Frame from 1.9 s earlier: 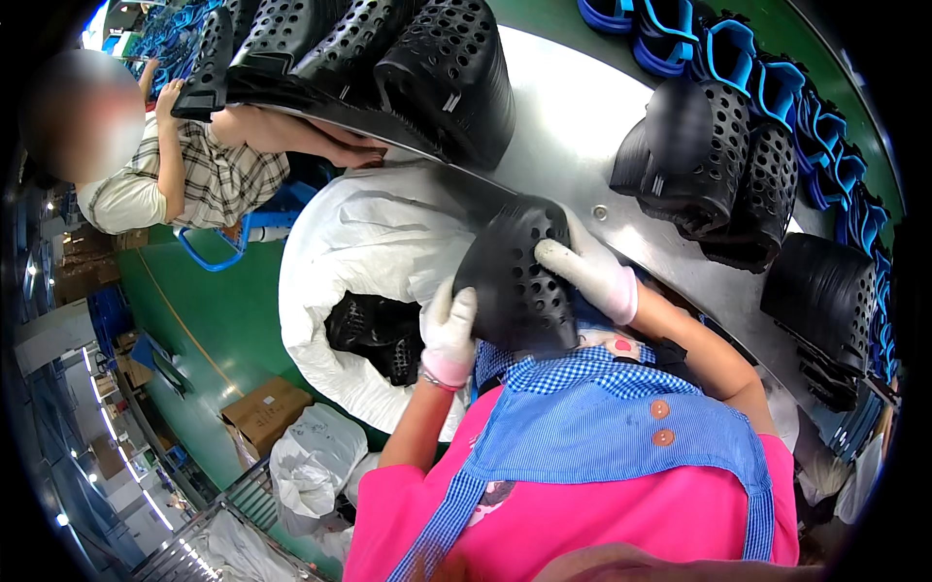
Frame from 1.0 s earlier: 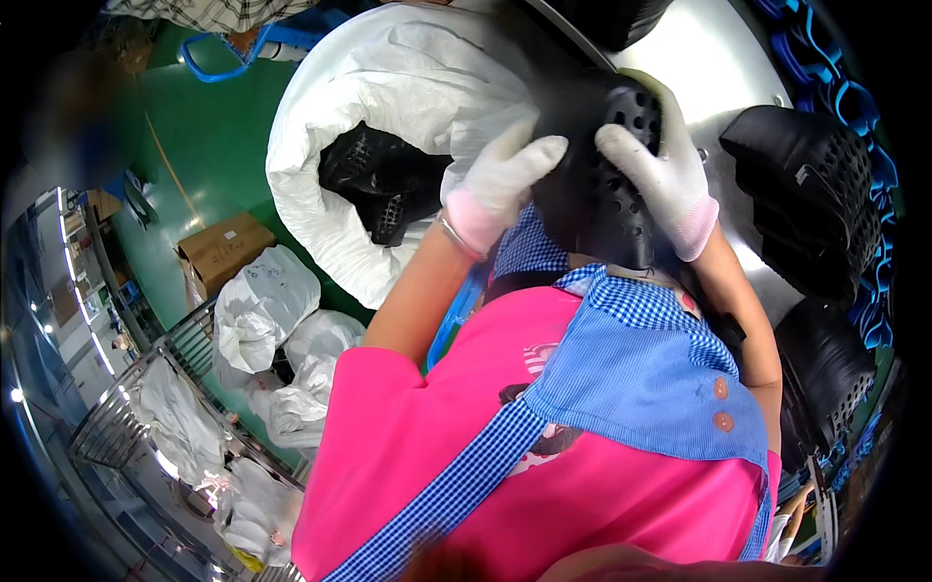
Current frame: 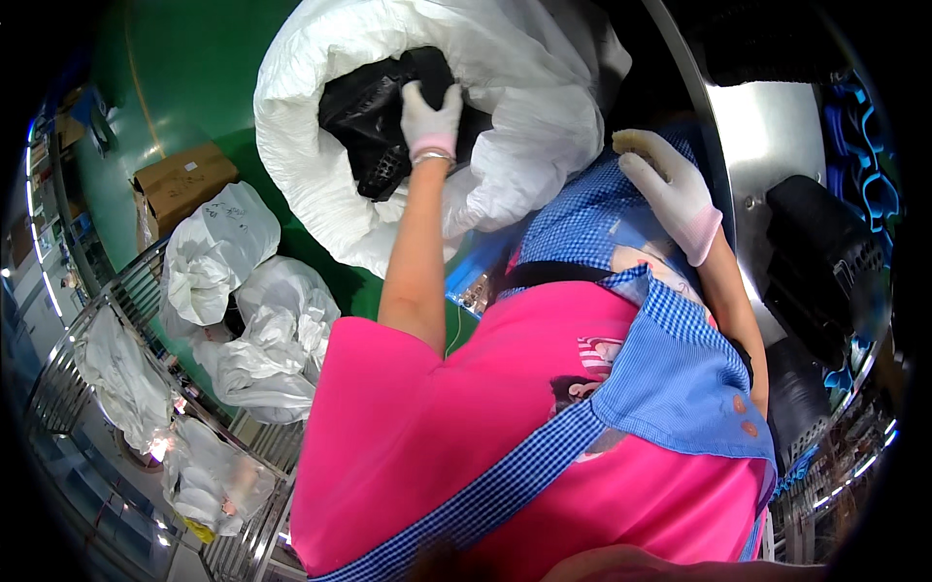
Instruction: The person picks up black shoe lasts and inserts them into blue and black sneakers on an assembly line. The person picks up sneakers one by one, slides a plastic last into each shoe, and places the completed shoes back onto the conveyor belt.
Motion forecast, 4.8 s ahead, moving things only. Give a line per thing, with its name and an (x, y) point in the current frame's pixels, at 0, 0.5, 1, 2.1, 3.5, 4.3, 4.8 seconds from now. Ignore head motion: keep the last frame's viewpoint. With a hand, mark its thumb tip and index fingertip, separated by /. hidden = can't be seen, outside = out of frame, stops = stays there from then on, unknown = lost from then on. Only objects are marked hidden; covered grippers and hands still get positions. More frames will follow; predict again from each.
stack of black perforated shoe lasts: (425, 90) (435, 116) (435, 116) hidden hidden hidden hidden
black perforated shoe last: (848, 271) (848, 271) (848, 271) (848, 271) (841, 275) (883, 315) (886, 216)
left hand: (458, 88)/(422, 85) (441, 114)/(424, 90) (526, 153)/(518, 144) (576, 145)/(557, 141) (849, 144)/(840, 120) unknown
right hand: (627, 159)/(622, 139) (710, 235)/(704, 206) (689, 362)/(683, 359) (647, 326)/(640, 326) (798, 322)/(832, 307) (851, 362)/(882, 358) unknown

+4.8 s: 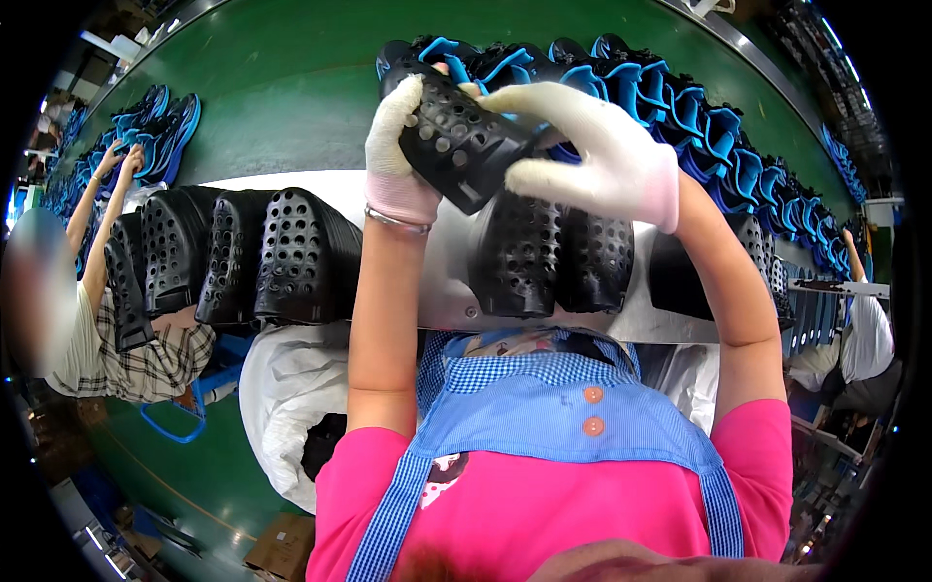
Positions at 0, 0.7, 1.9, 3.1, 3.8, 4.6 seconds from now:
black perforated shoe last: (454, 140) (471, 93) hidden hidden hidden hidden
black perforated shoe last: (601, 259) (601, 259) (601, 259) (601, 259) (601, 233) (442, 108)
blue and black sneaker: (434, 61) (404, 73) (388, 85) (371, 77) (337, 92) (337, 92)
left hand: (402, 80)/(454, 67) (430, 105)/(432, 102) (460, 118)/(457, 119) (422, 104)/(402, 83) (478, 137)/(470, 121) (432, 107)/(457, 95)
right hand: (518, 172)/(504, 113) (490, 98)/(523, 95) (414, 80)/(412, 77) (597, 301)/(621, 249) (593, 298)/(615, 241) (477, 142)/(508, 117)

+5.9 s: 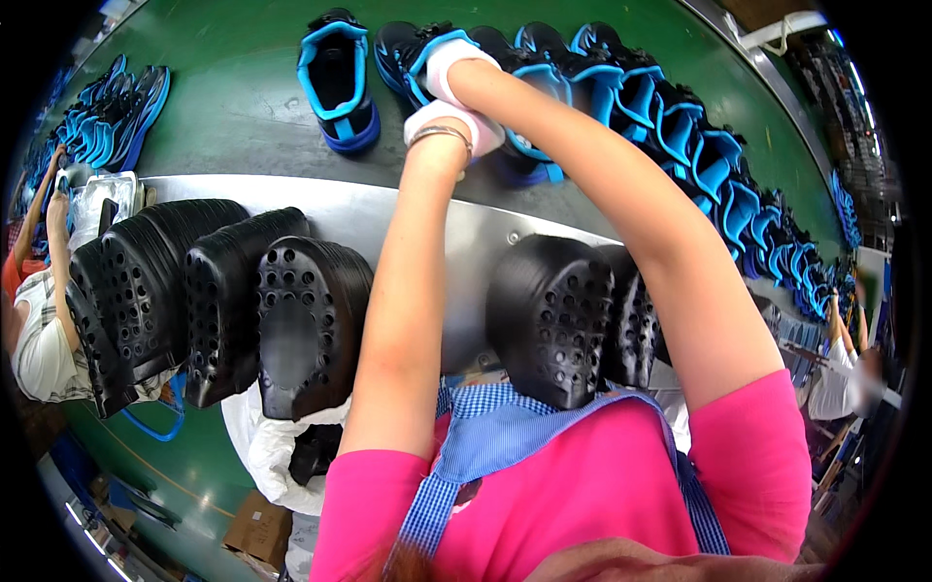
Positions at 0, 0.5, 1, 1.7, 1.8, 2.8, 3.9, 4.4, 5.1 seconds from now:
black perforated shoe last: (572, 329) (572, 329) (562, 333) (552, 237) (544, 227) (532, 97) hidden hidden hidden
black perforated shoe last: (636, 332) (636, 332) (636, 332) (636, 332) (636, 332) (636, 332) (636, 332) (658, 316) (700, 312)
blue and black sneaker: (422, 65) (388, 71) (387, 89) (315, 63) stops
blue and black sneaker: (534, 99) (534, 99) (534, 99) (534, 99) (534, 99) (481, 67) (422, 48) (405, 54) (405, 54)
left hand: (501, 151)/(476, 125) (421, 90)/(396, 64) (470, 148)/(446, 115) (522, 165)/(580, 154) (509, 160)/(566, 143) (522, 140)/(507, 118) (458, 89)/(436, 75) (508, 135)/(489, 104) (612, 186)/(607, 170)
right hand: (421, 74)/(422, 67) (605, 263)/(607, 231) (570, 412)/(595, 370) (623, 332)/(642, 269) (615, 323)/(632, 258) (557, 104)/(578, 98) (585, 113)/(586, 101) (646, 390)/(680, 344) (687, 391)/(730, 345)

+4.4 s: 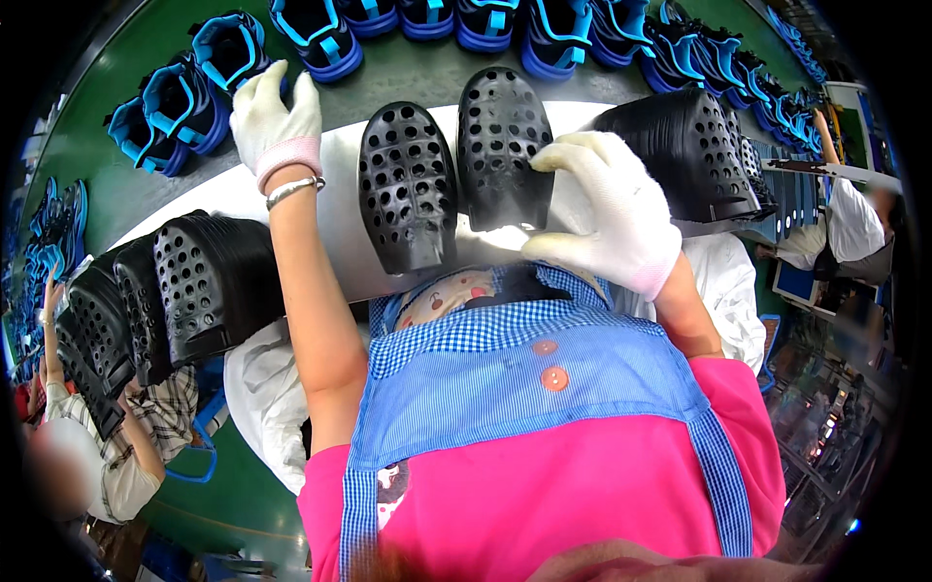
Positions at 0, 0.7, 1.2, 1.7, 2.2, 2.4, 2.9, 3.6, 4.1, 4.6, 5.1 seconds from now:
black perforated shoe last: (504, 145) (474, 92) (289, 56) (298, 25) (299, 7) (294, 14) hidden hidden hidden hidden hidden
black perforated shoe last: (406, 185) (406, 185) (406, 185) (406, 185) (406, 185) (406, 185) (406, 185) (406, 185) (406, 185) (406, 185) (489, 194)
blue and black sneaker: (316, 32) (316, 32) (316, 32) (316, 32) (276, 7) (274, 17) (284, 26) (271, 39) (271, 39) (275, 58) (270, 43)
blue and black sneaker: (368, 13) (368, 13) (368, 13) (368, 13) (368, 13) (368, 13) (368, 13) outside (384, 40) stops
blue and black sneaker: (425, 16) (425, 16) (425, 16) (425, 16) (425, 16) (425, 16) (425, 16) outside outside stops
left hand: (304, 75)/(283, 63) (320, 52)/(360, 45) (286, 50)/(310, 35) (275, 16)/(306, 12) (326, 44)/(313, 36) (335, 45)/(322, 42) (348, 37)/(332, 51) (371, 12)/(351, 11) outside outside outside
right hand: (537, 237)/(547, 164) (553, 204)/(545, 105) (341, 88)/(367, 38) (304, 29)/(352, 16) outside (285, 3)/outside (300, 34)/(298, 26) (403, 15)/outside (476, 41)/(478, 18) (527, 258)/(510, 168) (539, 297)/(515, 218)

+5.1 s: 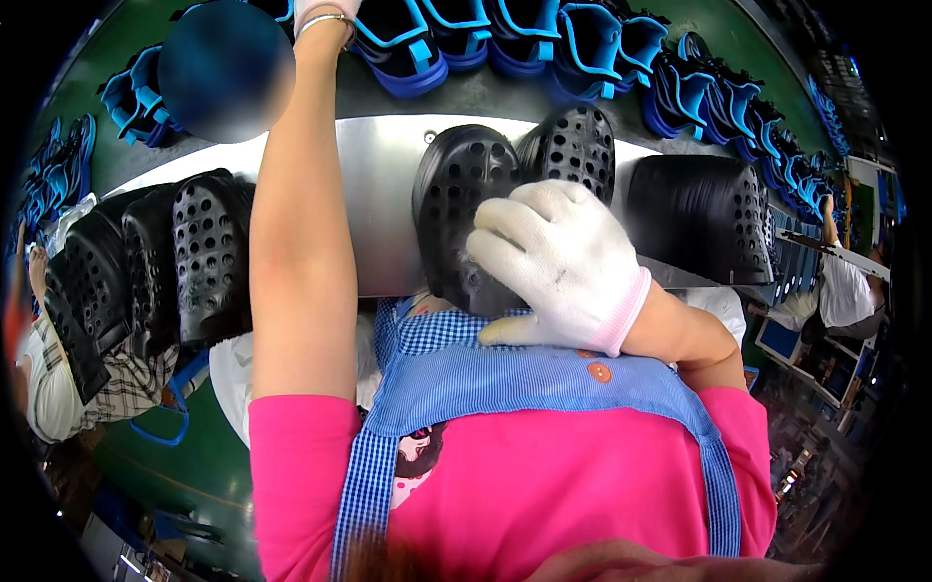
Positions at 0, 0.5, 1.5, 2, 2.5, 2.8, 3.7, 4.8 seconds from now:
black perforated shoe last: (473, 215) (494, 222) (421, 43) hidden hidden hidden hidden hidden
black perforated shoe last: (578, 148) (578, 148) (578, 148) (578, 148) (578, 148) (578, 148) (590, 180) (428, 28)
blue and black sneaker: (288, 17) (255, 19) stops
blue and black sneaker: (399, 44) (399, 44) (357, 12) (349, 23) (348, 30) (344, 23) (304, 6) (304, 6)
left hand: outside (356, 53)/(357, 45) (383, 63)/(371, 54) (423, 70)/(405, 73) (416, 68)/(410, 70) (413, 67)/(391, 69) (414, 61)/(393, 39) (391, 5)/outside
right hand: (502, 318)/(491, 249) (525, 331)/(531, 274) (433, 39)/(481, 34) (360, 34)/(384, 29) (368, 43)/(370, 41) (349, 39)/(363, 29) (605, 267)/(630, 200) (444, 50)/(496, 28)

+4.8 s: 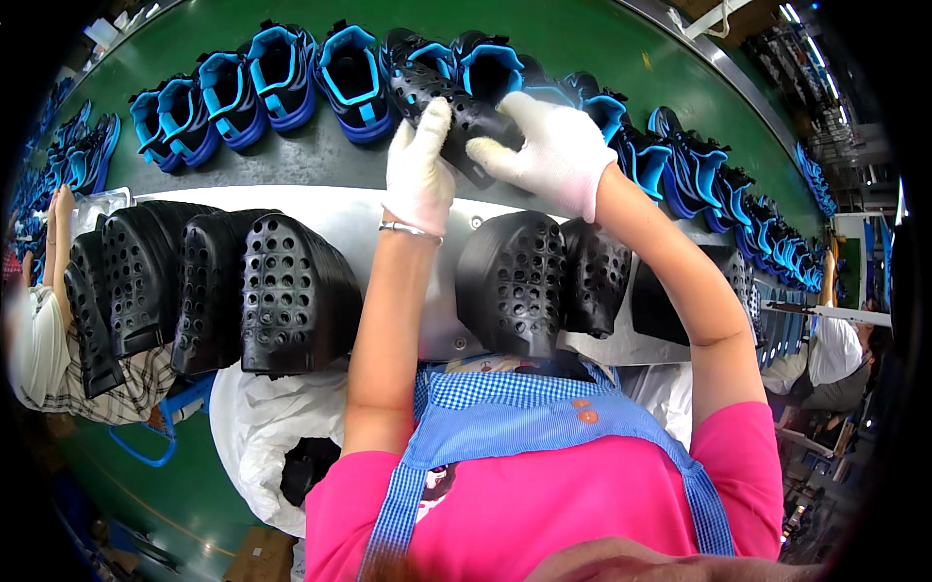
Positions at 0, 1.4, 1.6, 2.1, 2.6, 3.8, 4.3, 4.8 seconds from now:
black perforated shoe last: (527, 285) (527, 285) (527, 285) (527, 285) (527, 285) (535, 183) (518, 130) (510, 89)
blue and black sneaker: (419, 63) (400, 67) (402, 68) (395, 87) stops
blue and black sneaker: (488, 70) (488, 70) (488, 70) (467, 86) (515, 103) (511, 87) (511, 87) (495, 86)
left hand: (435, 102)/(452, 93) (445, 109)/(427, 105) (432, 109)/(416, 107) (499, 124)/(479, 115) (543, 141)/(519, 126) (492, 125)/(520, 120) (475, 87)/(485, 100) (533, 141)/(524, 130)
right hand: (475, 151)/(515, 130) (396, 82)/(399, 79) (410, 76)/(424, 72) (542, 172)/(545, 143) (593, 166)/(595, 145) (579, 248)/(581, 174) (546, 156)/(570, 144) (520, 98)/(537, 100)

